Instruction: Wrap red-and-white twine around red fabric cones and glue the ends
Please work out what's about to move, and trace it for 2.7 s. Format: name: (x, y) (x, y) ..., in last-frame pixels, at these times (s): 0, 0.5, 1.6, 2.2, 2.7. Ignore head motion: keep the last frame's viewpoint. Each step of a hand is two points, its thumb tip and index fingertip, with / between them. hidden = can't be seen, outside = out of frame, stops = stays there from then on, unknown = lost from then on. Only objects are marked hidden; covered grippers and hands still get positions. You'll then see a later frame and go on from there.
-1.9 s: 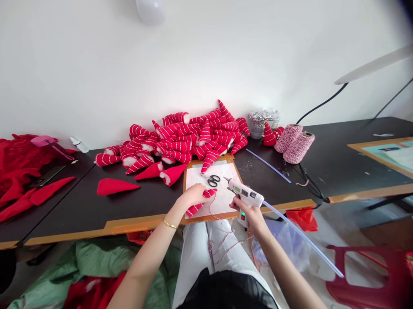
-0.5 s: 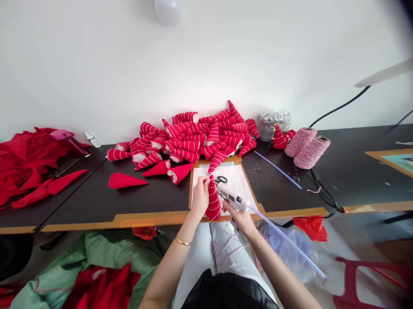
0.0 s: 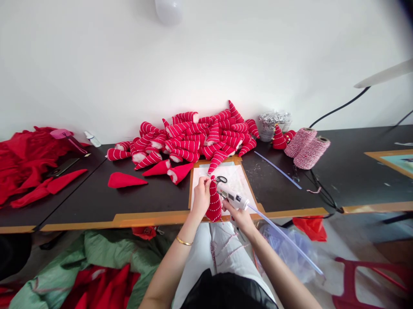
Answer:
white hot glue gun: (233, 198) (233, 198) (235, 196) (236, 177) (234, 178)
left hand: (209, 180)/(211, 182) (209, 179)/(211, 182) (212, 180)/(211, 185) (219, 186)/(215, 187) (217, 184)/(209, 184)
right hand: (223, 200)/(225, 207) (223, 200)/(227, 207) (224, 200)/(228, 207) (222, 182)/(226, 181) (223, 185)/(226, 183)

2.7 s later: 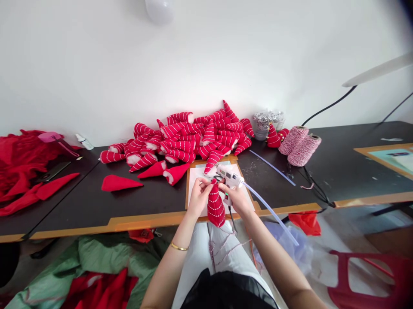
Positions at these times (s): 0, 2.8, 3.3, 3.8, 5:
twine-wrapped red cone: (216, 206) (181, 175) (152, 143) (155, 155) (155, 155)
white hot glue gun: (230, 177) (246, 187) hidden hidden (249, 184)
stuffed red fabric cone: (176, 174) (176, 174) (176, 174) (176, 175) (190, 192)
left hand: (213, 183)/(205, 184) (184, 165)/(184, 168) (161, 148)/(149, 143) (175, 180)/(172, 168) (198, 188)/(194, 180)
right hand: (219, 184)/(222, 183) (230, 191)/(234, 189) unknown

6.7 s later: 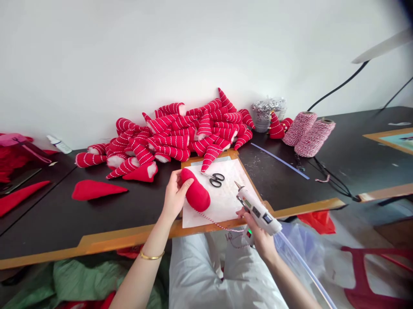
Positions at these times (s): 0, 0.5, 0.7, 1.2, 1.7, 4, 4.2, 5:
white hot glue gun: (257, 212) (248, 207) (242, 204) (239, 202) (238, 201) (241, 180) (241, 180) (238, 182)
stuffed red fabric cone: (195, 191) (213, 193) (213, 194) (212, 194) (212, 194) (217, 196) (217, 197) (219, 201)
red-and-white twine strand: (216, 224) (216, 224) (216, 224) (216, 224) (216, 224) (216, 224) (206, 220) (217, 225)
left hand: (194, 177)/(189, 172) (216, 177)/(216, 173) (216, 177)/(214, 177) (215, 177)/(212, 178) (215, 177)/(212, 179) (195, 186)/(194, 186) (183, 195)/(182, 198) (218, 189)/(217, 191)
right hand: (243, 213)/(240, 215) (231, 208)/(234, 213) (227, 206)/(230, 212) (225, 203)/(227, 208) (225, 202)/(224, 206) (223, 186)/(228, 181) unknown

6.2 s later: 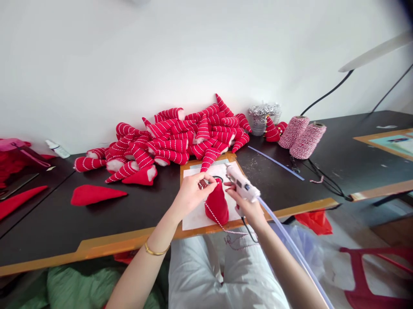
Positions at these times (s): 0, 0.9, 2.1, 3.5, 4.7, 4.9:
white hot glue gun: (242, 185) (245, 207) (244, 206) (267, 166) stops
red-and-white twine strand: (216, 218) (215, 217) (215, 216) (214, 215) (210, 250) (214, 252)
left hand: (216, 184)/(215, 186) (215, 182)/(214, 183) (215, 181)/(213, 182) (205, 184)/(195, 188) (203, 184)/(220, 194) (212, 189)/(219, 195)
right hand: (228, 191)/(230, 191) (230, 211)/(233, 218) (231, 210)/(233, 217) (239, 191)/(238, 197) (221, 218)/(205, 216) (226, 226)/(209, 225)

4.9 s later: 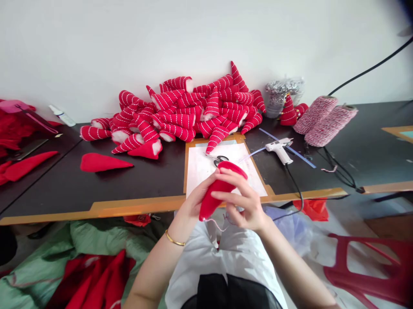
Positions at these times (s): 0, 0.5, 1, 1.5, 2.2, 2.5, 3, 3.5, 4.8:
stuffed red fabric cone: (219, 187) (204, 174) (209, 173) (209, 174) (208, 175) (213, 174) (209, 176) (212, 176) hidden
red-and-white twine strand: (215, 224) (211, 209) (213, 205) (212, 204) (213, 199) (213, 198) stops
left hand: (217, 166)/(224, 173) (196, 156)/(214, 162) (197, 160)/(210, 163) (204, 160)/(216, 164) (204, 162)/(220, 164) (207, 165)/(220, 165) (204, 162)/(218, 169) (201, 164)/(216, 166) unknown
right hand: (230, 201)/(213, 199) (208, 217)/(210, 211) (215, 201)/(214, 209) (216, 200)/(215, 209) (218, 195)/(219, 204) (219, 195)/(220, 204) (218, 195)/(220, 203) (219, 193)/(222, 202) (219, 192)/(221, 200)

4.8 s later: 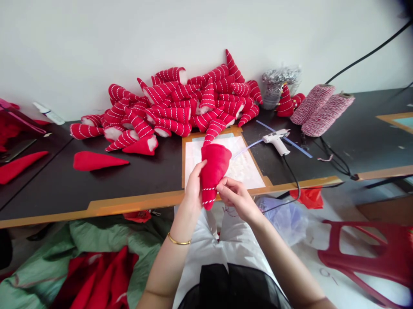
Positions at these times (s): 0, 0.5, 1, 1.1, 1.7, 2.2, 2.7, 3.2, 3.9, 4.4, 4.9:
red-and-white twine strand: (213, 189) (213, 189) (215, 184) (214, 184) (216, 185) (215, 184) (217, 182) (218, 183) (218, 182) stops
right hand: (218, 185)/(220, 192) (216, 187)/(219, 194) (219, 184)/(221, 191) (219, 184)/(221, 191) (221, 183)/(223, 190) (220, 184)/(222, 191) (220, 182)/(223, 190) (222, 182)/(225, 190) (224, 181)/(228, 189) (225, 180)/(227, 187) (224, 178)/(228, 186)

